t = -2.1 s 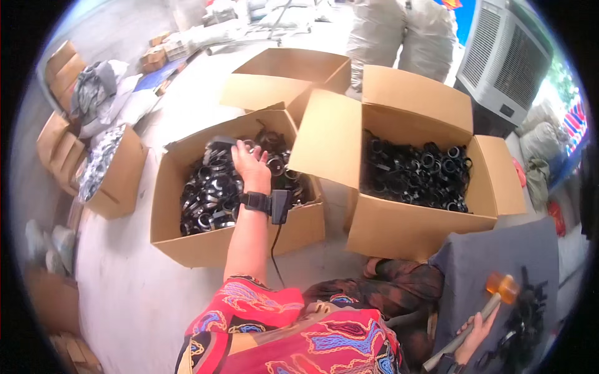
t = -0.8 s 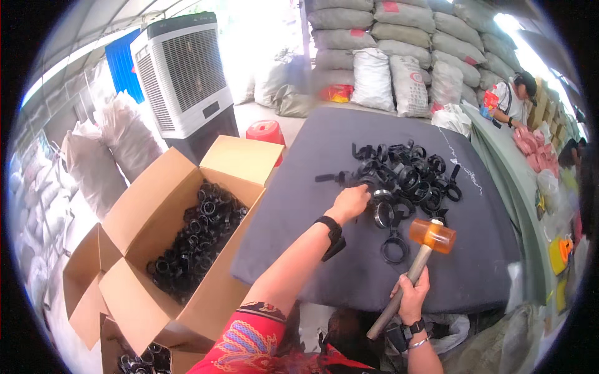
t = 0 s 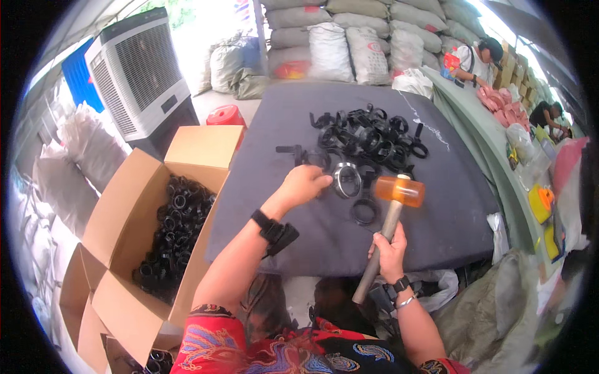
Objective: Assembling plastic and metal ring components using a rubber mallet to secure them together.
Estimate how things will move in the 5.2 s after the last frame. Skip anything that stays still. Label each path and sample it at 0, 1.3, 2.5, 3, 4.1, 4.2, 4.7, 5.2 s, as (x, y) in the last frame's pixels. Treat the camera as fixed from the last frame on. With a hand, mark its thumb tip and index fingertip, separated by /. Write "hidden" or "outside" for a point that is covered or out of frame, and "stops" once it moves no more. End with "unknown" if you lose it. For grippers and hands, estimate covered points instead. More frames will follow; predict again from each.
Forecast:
orange rubber mallet: (395, 208) (285, 181) (226, 252) (261, 209) (416, 208) (406, 207) (399, 214) (399, 215)
black plastic ring with metal band: (347, 180) (265, 244) (256, 238) (211, 244) hidden hidden hidden hidden
black plastic ring with metal band: (364, 211) (364, 211) (364, 211) (364, 211) (364, 211) (364, 211) (368, 220) (365, 226)
left hand: (329, 182)/(319, 188) (250, 270)/(256, 275) (243, 268)/(251, 274) (205, 267)/(216, 272) (294, 209)/(295, 201) (316, 207)/(319, 200) (360, 215)/(367, 210) (349, 218)/(352, 212)
right hand: (377, 235)/(385, 219) (299, 226)/(297, 174) (261, 267)/(240, 236) (279, 238)/(269, 201) (396, 233)/(403, 218) (386, 234)/(394, 218) (380, 242)/(387, 230) (379, 242)/(387, 235)

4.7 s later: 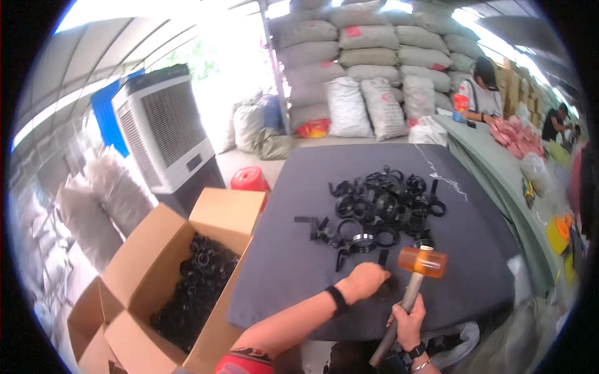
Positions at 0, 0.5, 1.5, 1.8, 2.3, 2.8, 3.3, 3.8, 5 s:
orange rubber mallet: (416, 278) (416, 279) (424, 272) (339, 275) (274, 288) (303, 298) (249, 313) (267, 284) (415, 274)
black plastic ring with metal band: (387, 285) (383, 291) (286, 309) (266, 312) (267, 308) (261, 308) (260, 312) (240, 311) hidden
left hand: (379, 280)/(386, 275) (368, 284)/(371, 278) (269, 326)/(271, 335) (255, 332)/(260, 337) (261, 328)/(266, 334) (259, 327)/(265, 334) (261, 329)/(268, 336) (238, 327)/(246, 334) (311, 252)/(312, 247)
right hand: (396, 306)/(404, 294) (396, 307)/(404, 299) (397, 298)/(404, 293) (342, 313)/(344, 288) (286, 306)/(283, 272) (312, 330)/(313, 292) (277, 332)/(259, 307) (283, 308)/(272, 277) (397, 302)/(405, 285)

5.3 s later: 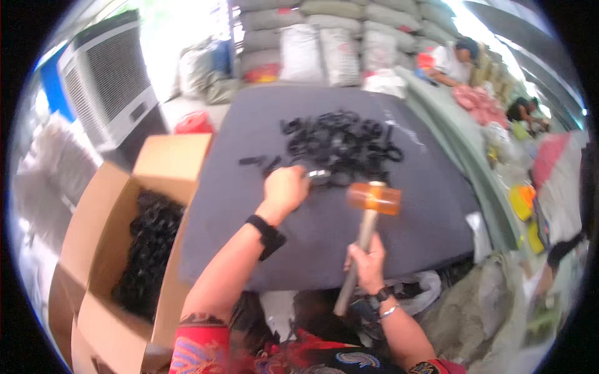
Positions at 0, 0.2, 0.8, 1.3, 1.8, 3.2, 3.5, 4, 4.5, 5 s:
orange rubber mallet: (370, 216) (350, 218) (353, 217) (356, 216) (368, 216) (277, 239) (237, 276) (202, 261) (238, 234) (302, 215)
black plastic ring with metal band: (317, 177) (305, 184) (319, 210) (283, 202) (235, 261) (219, 267) (218, 266) (225, 264) (196, 273) hidden
left hand: (302, 180)/(299, 179) (297, 195)/(291, 193) (296, 212)/(291, 209) (259, 211)/(255, 213) (224, 278)/(221, 283) (223, 292)/(229, 298) (225, 292)/(230, 297) (228, 293)/(234, 299) (199, 293)/(210, 299) outside
right hand: (350, 246)/(356, 237) (335, 249)/(343, 234) (336, 247)/(346, 227) (336, 247)/(345, 228) (349, 242)/(357, 240) (283, 287)/(277, 244) (261, 310)/(236, 275) (228, 272)/(197, 241) (261, 267)/(250, 227) (303, 243)/(302, 205)

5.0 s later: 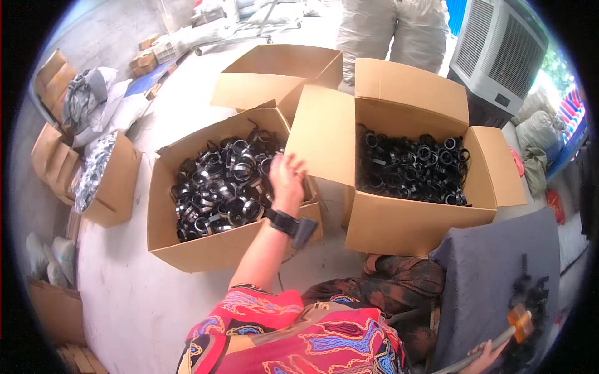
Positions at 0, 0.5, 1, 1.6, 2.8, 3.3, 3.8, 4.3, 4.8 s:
orange rubber mallet: (508, 335) outside outside outside outside hidden hidden hidden hidden
small bunch of black plastic rings: (523, 280) (523, 280) (519, 285) (507, 339) hidden hidden hidden hidden hidden
left hand: (289, 155)/(288, 151) (479, 223)/(483, 221) (512, 279)/(524, 259) (504, 336)/(518, 327) (491, 334)/(503, 323) (441, 359)/(472, 351) (441, 361)/(471, 355) (441, 360)/(471, 356) (442, 352)/(471, 350)
right hand: (490, 342)/(513, 331) outside outside outside outside unknown

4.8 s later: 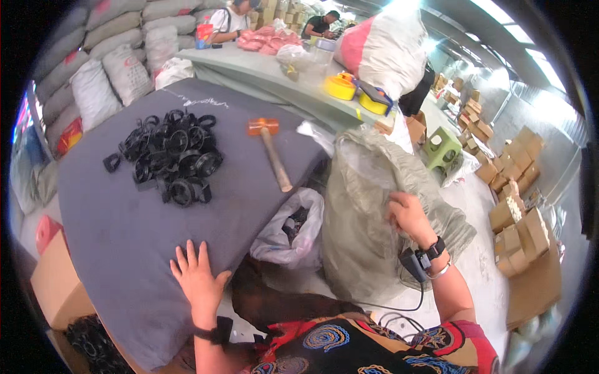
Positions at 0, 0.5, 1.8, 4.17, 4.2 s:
grey-green woven sack: (379, 215) (399, 212) (412, 211) (405, 211) (405, 212)
clear plastic liner bag: (367, 178) (367, 178) (356, 199) (378, 232) (377, 232)
bunch of shiny metal rings: hidden hidden (391, 200) (401, 211) (400, 212)
left hand: (225, 276)/(200, 245) (220, 274)/(201, 249) (379, 244)/(384, 239) (390, 210)/(376, 204) (389, 211)/(375, 203)
right hand: (390, 203)/(387, 196) (439, 164)/(446, 143) (426, 199)/(430, 199) (407, 229)/(406, 211) (406, 229)/(407, 211)

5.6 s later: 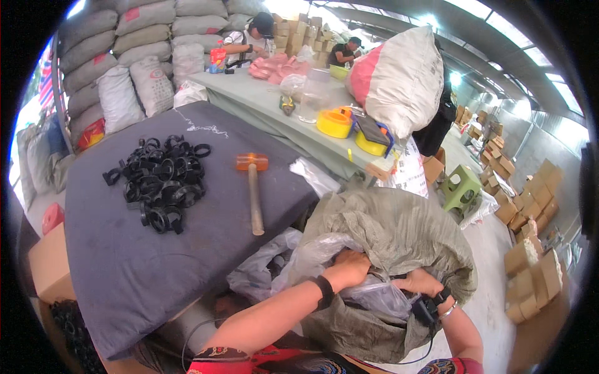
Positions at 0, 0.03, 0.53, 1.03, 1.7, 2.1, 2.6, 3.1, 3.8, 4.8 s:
grey-green woven sack: (388, 262) (388, 262) (380, 269) (385, 268) (388, 273) (377, 269) (344, 261) stops
clear plastic liner bag: (360, 290) (360, 290) (354, 291) (353, 298) (267, 240) stops
bunch of shiny metal rings: (382, 276) (381, 275) (370, 279) (376, 282) (386, 270) (403, 210) (303, 134) (210, 181) (216, 191) (215, 193)
left hand: (364, 266)/(365, 264) (365, 266)/(366, 263) (356, 271)/(356, 263) (360, 277)/(360, 265) (374, 286)/(375, 258) (390, 252)/(392, 193) (304, 174)/(311, 135) (211, 193)/(212, 186) (210, 200)/(199, 196) (224, 188)/(216, 179)
right hand: (389, 286)/(389, 261) (389, 286)/(388, 261) (374, 287)/(374, 270) (373, 288)/(381, 262) (381, 280)/(389, 260) (395, 240)/(400, 211) (300, 163)/(301, 127) (212, 193)/(219, 179) (226, 182)/(242, 177) (217, 152)/(219, 177)

